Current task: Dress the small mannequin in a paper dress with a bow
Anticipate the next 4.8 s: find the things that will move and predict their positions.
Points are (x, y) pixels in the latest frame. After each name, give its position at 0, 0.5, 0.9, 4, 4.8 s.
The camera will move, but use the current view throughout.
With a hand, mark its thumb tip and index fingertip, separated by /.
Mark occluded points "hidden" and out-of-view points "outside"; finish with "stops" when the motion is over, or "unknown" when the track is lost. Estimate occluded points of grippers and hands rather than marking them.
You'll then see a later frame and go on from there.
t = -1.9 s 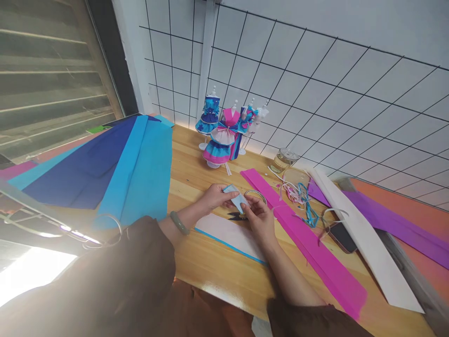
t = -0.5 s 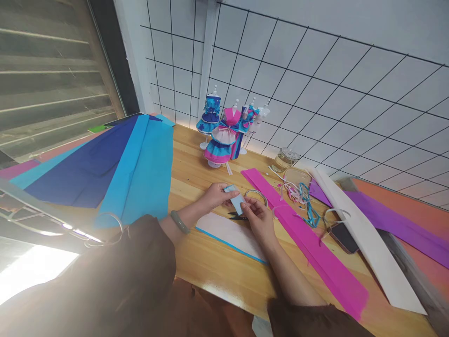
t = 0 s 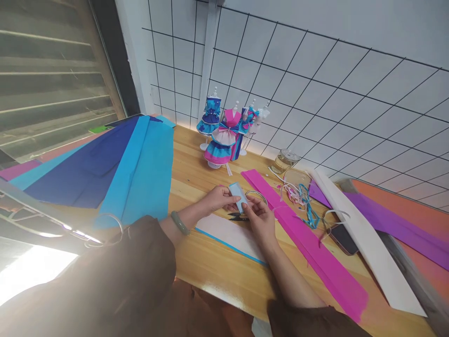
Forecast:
left hand: (245, 199)/(242, 202) (244, 198)/(241, 199) (242, 198)/(240, 198) stops

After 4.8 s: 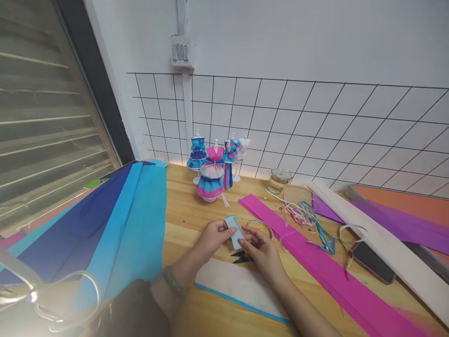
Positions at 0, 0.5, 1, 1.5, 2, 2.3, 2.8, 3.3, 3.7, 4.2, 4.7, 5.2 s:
left hand: (241, 229)/(238, 232) (239, 227)/(237, 230) (239, 229)/(238, 232) (238, 229)/(237, 231) (239, 229)/(235, 231) (237, 226)/(233, 231) (238, 229)/(237, 219) (244, 237)/(242, 225) (239, 228)/(237, 224) (237, 225)/(239, 223) (238, 226)/(239, 225) (240, 230)/(238, 228)

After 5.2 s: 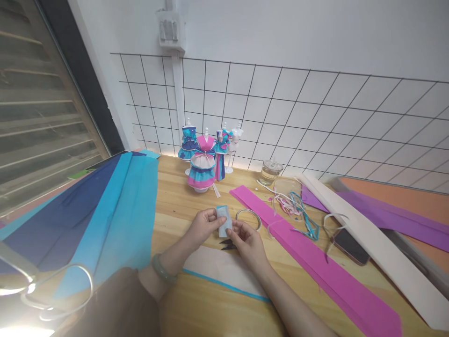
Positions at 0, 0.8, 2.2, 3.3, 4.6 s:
left hand: (228, 219)/(227, 217) (229, 219)/(228, 221) (227, 227)/(227, 222) (227, 232)/(228, 224) (231, 236)/(232, 224)
right hand: (227, 229)/(226, 223) (229, 228)/(227, 231) (223, 239)/(219, 237) (227, 233)/(227, 236) (229, 229)/(232, 233)

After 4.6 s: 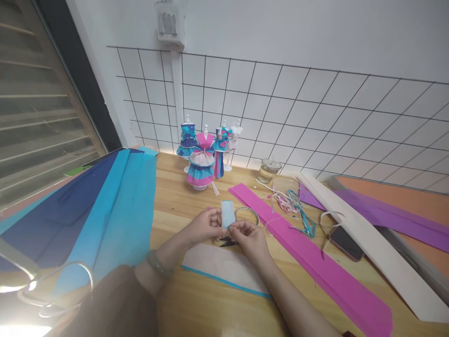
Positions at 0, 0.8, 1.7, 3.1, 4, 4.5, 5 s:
left hand: (230, 233)/(230, 221) (229, 225)/(224, 205) (226, 224)/(230, 225) (228, 224)/(226, 224) (229, 225)/(227, 225) (229, 225)/(227, 212) (228, 228)/(228, 207)
right hand: (228, 226)/(231, 230) (230, 226)/(231, 224) (233, 226)/(229, 224) (232, 225)/(232, 225) (232, 225)/(232, 226) (232, 225)/(232, 222) (230, 228)/(228, 222)

